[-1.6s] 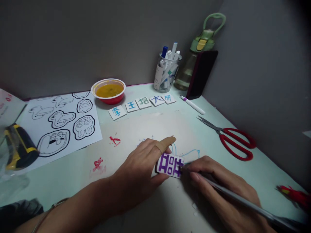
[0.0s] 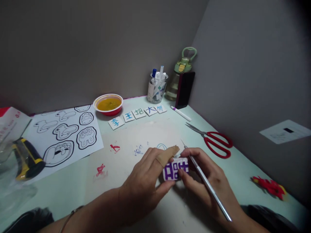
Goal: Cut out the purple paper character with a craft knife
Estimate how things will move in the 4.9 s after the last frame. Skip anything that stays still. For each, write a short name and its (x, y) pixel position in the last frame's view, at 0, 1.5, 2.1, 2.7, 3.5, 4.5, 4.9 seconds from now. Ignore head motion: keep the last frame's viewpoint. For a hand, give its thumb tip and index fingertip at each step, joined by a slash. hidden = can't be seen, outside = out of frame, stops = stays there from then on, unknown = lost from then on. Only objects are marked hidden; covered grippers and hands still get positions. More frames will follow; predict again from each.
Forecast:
white card with purple character: (175, 169) (167, 164) (159, 171) (164, 167) (163, 166) stops
silver craft knife: (205, 179) (191, 175) (224, 164) (215, 177) (221, 172) (207, 187) (205, 190)
left hand: (171, 177)/(178, 150) (165, 164)/(163, 142) (162, 162)/(162, 140) (160, 173)/(163, 145) stops
right hand: (181, 167)/(183, 158) (180, 163)/(186, 158) (195, 156)/(184, 154) (180, 164)/(179, 167) (192, 163)/(189, 159) (178, 170)/(176, 170) (176, 171)/(174, 171)

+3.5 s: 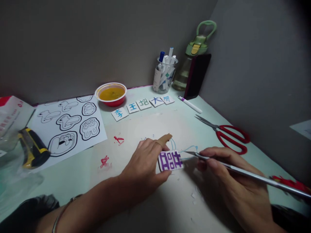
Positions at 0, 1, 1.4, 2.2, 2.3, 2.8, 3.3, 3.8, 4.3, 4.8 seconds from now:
silver craft knife: (243, 172) (223, 188) (221, 191) (217, 196) (217, 196) (217, 197) (217, 198) (218, 200) (218, 202) (218, 203)
right hand: (205, 159)/(202, 154) (187, 166)/(186, 166) (185, 167)/(183, 167) (185, 169)/(181, 170) (185, 170)/(181, 172) (185, 171)/(181, 174) (186, 171)/(183, 178) (189, 174)/(185, 181) (189, 177)/(185, 182) (192, 178)/(185, 184)

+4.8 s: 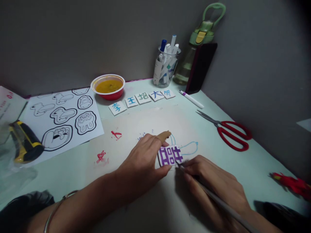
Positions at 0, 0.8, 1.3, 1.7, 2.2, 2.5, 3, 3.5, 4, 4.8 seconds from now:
white card with purple character: (170, 155) (168, 154) (169, 150) (173, 155) (178, 156) (178, 156) (179, 157) (179, 157) (175, 163) (183, 162)
silver craft knife: (220, 202) (224, 195) (233, 183) (226, 189) (234, 182) (233, 182) (222, 184) (219, 184) (228, 179) (234, 175)
left hand: (166, 162)/(170, 135) (165, 160)/(168, 134) (166, 158)/(163, 127) (169, 163)/(166, 129) (173, 164)/(175, 132) (179, 165)/(179, 134) (177, 162)/(178, 138) (170, 160)/(179, 139) (162, 147)/(163, 123) (173, 159)/(170, 131)
right hand: (192, 175)/(184, 181) (190, 170)/(190, 178) (195, 162)/(195, 169) (194, 168)/(194, 169) (195, 157)/(199, 156) (192, 158)/(201, 158) (186, 168)/(194, 167) (184, 168)/(192, 167) (187, 160)/(193, 160) (196, 155)/(199, 152)

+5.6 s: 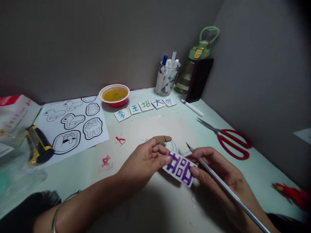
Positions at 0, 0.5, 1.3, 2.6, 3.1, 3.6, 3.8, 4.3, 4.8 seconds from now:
white card with purple character: (180, 168) (187, 170) (171, 144) (173, 142) (175, 148) (175, 150) (176, 151) (176, 158) (177, 155)
silver craft knife: (227, 188) (232, 182) (206, 171) (205, 170) (203, 169) (202, 172) (203, 172) (201, 177) (204, 173)
left hand: (174, 159)/(173, 141) (179, 167)/(175, 146) (171, 149)/(163, 133) (172, 150)/(167, 140) (175, 154)/(169, 141) (176, 156)/(171, 143) (177, 158)/(172, 145) (175, 164)/(171, 143) (176, 162)/(170, 141)
right hand: (191, 165)/(192, 161) (197, 158)/(196, 153) (204, 173)/(199, 159) (198, 169)/(189, 165) (197, 170)/(188, 165) (196, 172)/(184, 164) (196, 172)/(185, 165) (193, 173)/(185, 177) (198, 172)/(189, 168)

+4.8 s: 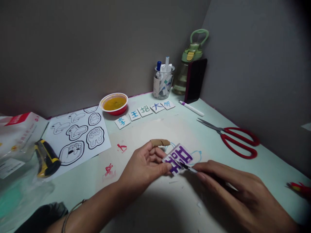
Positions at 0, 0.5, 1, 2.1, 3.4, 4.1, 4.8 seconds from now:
white card with purple character: (177, 159) (179, 163) (182, 163) (173, 152) (175, 156) (185, 169) (183, 173)
silver craft knife: (207, 177) (210, 176) (211, 167) (210, 173) (205, 176) (212, 164) (202, 168)
left hand: (176, 167)/(169, 145) (178, 171)/(171, 148) (179, 170)/(172, 149) (171, 157)/(163, 140) (176, 163)/(167, 144) (183, 172)/(172, 149) (184, 176)/(174, 151)
right hand: (200, 176)/(191, 172) (198, 172)/(192, 170) (206, 167)/(197, 155) (203, 174)/(195, 166) (201, 176)/(194, 171) (199, 168)/(194, 156) (192, 178)/(192, 180)

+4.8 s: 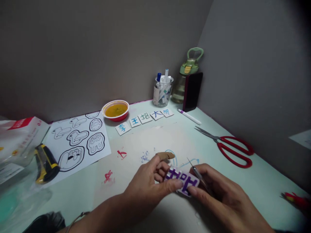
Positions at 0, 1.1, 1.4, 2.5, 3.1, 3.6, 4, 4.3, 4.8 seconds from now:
white card with purple character: (182, 181) (186, 176) (186, 178) (187, 186) (162, 177) stops
silver craft knife: (199, 177) (203, 176) (205, 182) (202, 185) (200, 177) (196, 177) (196, 178) (197, 180) (197, 182)
left hand: (182, 184)/(173, 158) (173, 170)/(169, 153) (174, 175)/(170, 153) (182, 183)/(173, 154) (173, 192)/(170, 152) (170, 189)/(170, 151) (169, 188)/(169, 152) (169, 189)/(169, 153) (169, 188)/(170, 155)
right hand: (190, 186)/(190, 188) (190, 181)/(194, 181) (191, 185)/(191, 183) (184, 197)/(189, 194) (192, 178)/(183, 174) (193, 177)/(183, 173) (192, 178)/(182, 175) (193, 180)/(184, 178) (192, 182)/(182, 179)

